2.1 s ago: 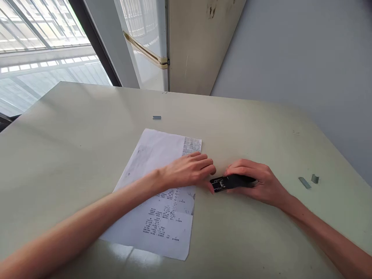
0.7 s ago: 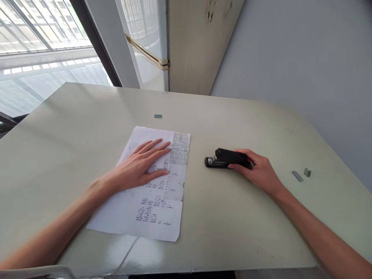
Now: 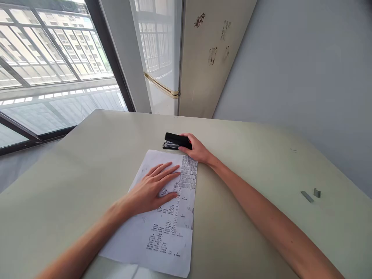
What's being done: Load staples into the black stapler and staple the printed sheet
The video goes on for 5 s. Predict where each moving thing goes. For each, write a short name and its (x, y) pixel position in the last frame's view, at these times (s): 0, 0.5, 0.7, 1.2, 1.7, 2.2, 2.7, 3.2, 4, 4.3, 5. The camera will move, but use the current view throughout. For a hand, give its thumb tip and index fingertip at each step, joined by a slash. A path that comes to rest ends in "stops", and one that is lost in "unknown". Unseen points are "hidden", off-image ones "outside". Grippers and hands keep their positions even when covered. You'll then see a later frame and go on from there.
black stapler: (177, 143) (178, 141) (178, 141) (178, 141) (178, 141) (178, 141) (178, 141) (178, 141) (188, 138) (230, 169) (238, 177)
printed paper sheet: (160, 209) (157, 201) stops
left hand: (177, 196)/(183, 174) (151, 159)/(152, 156) (149, 155)/(146, 158) (152, 154)/(147, 158) (150, 155)/(146, 159) (150, 155)/(146, 159) (151, 155)/(146, 159) (151, 154)/(147, 157) (194, 141)/(188, 134) (236, 172)/(228, 164) (221, 180)/(216, 165)
right hand: (179, 147)/(180, 138) (226, 162)/(223, 160) (228, 164)/(224, 166) (228, 164)/(223, 167) (227, 164)/(223, 167) (227, 164)/(222, 168) (226, 165)/(222, 168) (226, 165)/(222, 167) (234, 160)/(229, 162) (252, 151)/(245, 152) (252, 152)/(243, 155)

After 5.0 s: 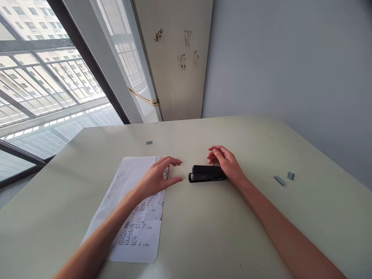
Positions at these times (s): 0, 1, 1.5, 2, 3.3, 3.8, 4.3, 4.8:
strip of staples: (149, 143) (149, 143) (149, 143) (149, 143) (149, 143) (149, 143) (163, 154) (175, 173)
left hand: (183, 179)/(182, 166) (187, 179)/(184, 177) (188, 181)/(185, 177) (182, 178)/(180, 177) (179, 179)/(178, 177) (150, 144)/(147, 140) (163, 155)/(165, 155) (176, 174)/(177, 172)
right hand: (212, 148)/(209, 152) (201, 161)/(202, 168) (199, 167)/(200, 171) (197, 179)/(202, 173) stops

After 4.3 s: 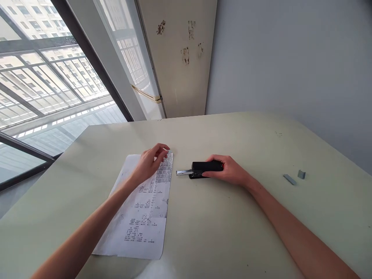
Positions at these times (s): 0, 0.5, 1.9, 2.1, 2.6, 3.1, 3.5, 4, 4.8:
printed paper sheet: (139, 203) (139, 203) (139, 203) (139, 203) (138, 200) (155, 208) (177, 205) (177, 206) (182, 197)
strip of staples: (167, 151) (180, 171) hidden hidden hidden hidden hidden hidden hidden
left hand: (167, 152)/(169, 152) (181, 171)/(181, 170) (198, 173)/(192, 172) (200, 171)/(192, 170) (158, 158)/(157, 153) (166, 159)/(161, 161) (180, 155)/(177, 153) (180, 215)/(190, 194) (189, 204)/(196, 183)
right hand: (203, 175)/(207, 170) (203, 175)/(206, 170) (226, 141)/(210, 154) (225, 141)/(211, 154) (209, 152)/(209, 160) (207, 155)/(208, 162) (207, 156)/(207, 162) (197, 145)/(198, 155) (187, 152)/(189, 154)

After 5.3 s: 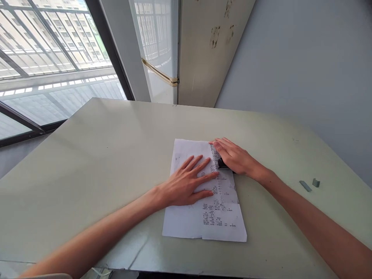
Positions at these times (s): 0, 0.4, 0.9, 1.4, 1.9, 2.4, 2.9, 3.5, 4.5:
black stapler: (224, 164) (225, 164) (228, 164) (227, 163) (224, 165) (222, 166) (243, 164) (234, 164) (217, 111)
printed paper sheet: (201, 188) (202, 188) (202, 187) (203, 187) (203, 187) (203, 186) (201, 188) (186, 201) (208, 190)
right hand: (215, 143)/(209, 145) (215, 142)/(209, 148) (218, 141)/(210, 144) (217, 142)/(209, 145) (215, 144)/(210, 149) (215, 147)/(210, 145) (212, 148)/(208, 141) (243, 186)/(237, 174) (213, 229)/(209, 202)

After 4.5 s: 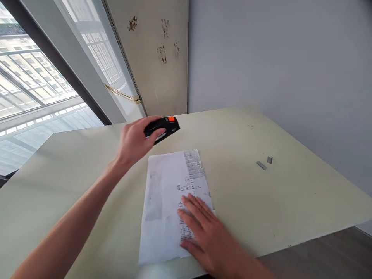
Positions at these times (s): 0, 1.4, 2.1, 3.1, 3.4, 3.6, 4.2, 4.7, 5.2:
black stapler: (162, 129) (161, 179) (159, 181) (164, 178) (163, 177) (161, 177) (159, 182) (161, 179) (160, 179)
printed paper sheet: (176, 201) (222, 162) stops
strip of staples: hidden hidden (136, 189) (149, 201) stops
left hand: (163, 130)/(162, 121) (123, 164)/(129, 165) (115, 162)/(122, 169) (124, 172)/(134, 167) (137, 184)/(140, 164) (138, 190)/(142, 163) (138, 185)/(148, 170) (142, 194)/(156, 175) (136, 175)/(135, 183)
right hand: (182, 241)/(177, 213) (175, 163)/(171, 158) (162, 184)/(164, 176) (164, 180)/(168, 176) (166, 181)/(171, 173) (165, 182)/(167, 174) (163, 186)/(163, 178) (163, 184)/(164, 177) (164, 183)/(166, 175)

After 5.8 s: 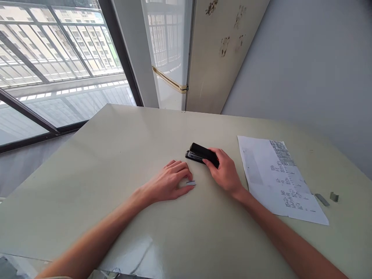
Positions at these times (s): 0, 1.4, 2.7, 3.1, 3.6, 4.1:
black stapler: (202, 155) (186, 125) stops
strip of staples: (191, 184) (250, 178) (335, 184) (332, 185) (335, 189) (341, 193)
left hand: (194, 188)/(191, 183) (187, 157)/(176, 169) (187, 151)/(180, 167) (194, 154)/(185, 170) (195, 157)/(186, 170) (196, 162)/(187, 173)
right hand: (205, 159)/(205, 152) (258, 184)/(255, 183) (338, 206)/(352, 199) (328, 187)/(323, 182) (333, 190)/(328, 190) (339, 194)/(330, 191)

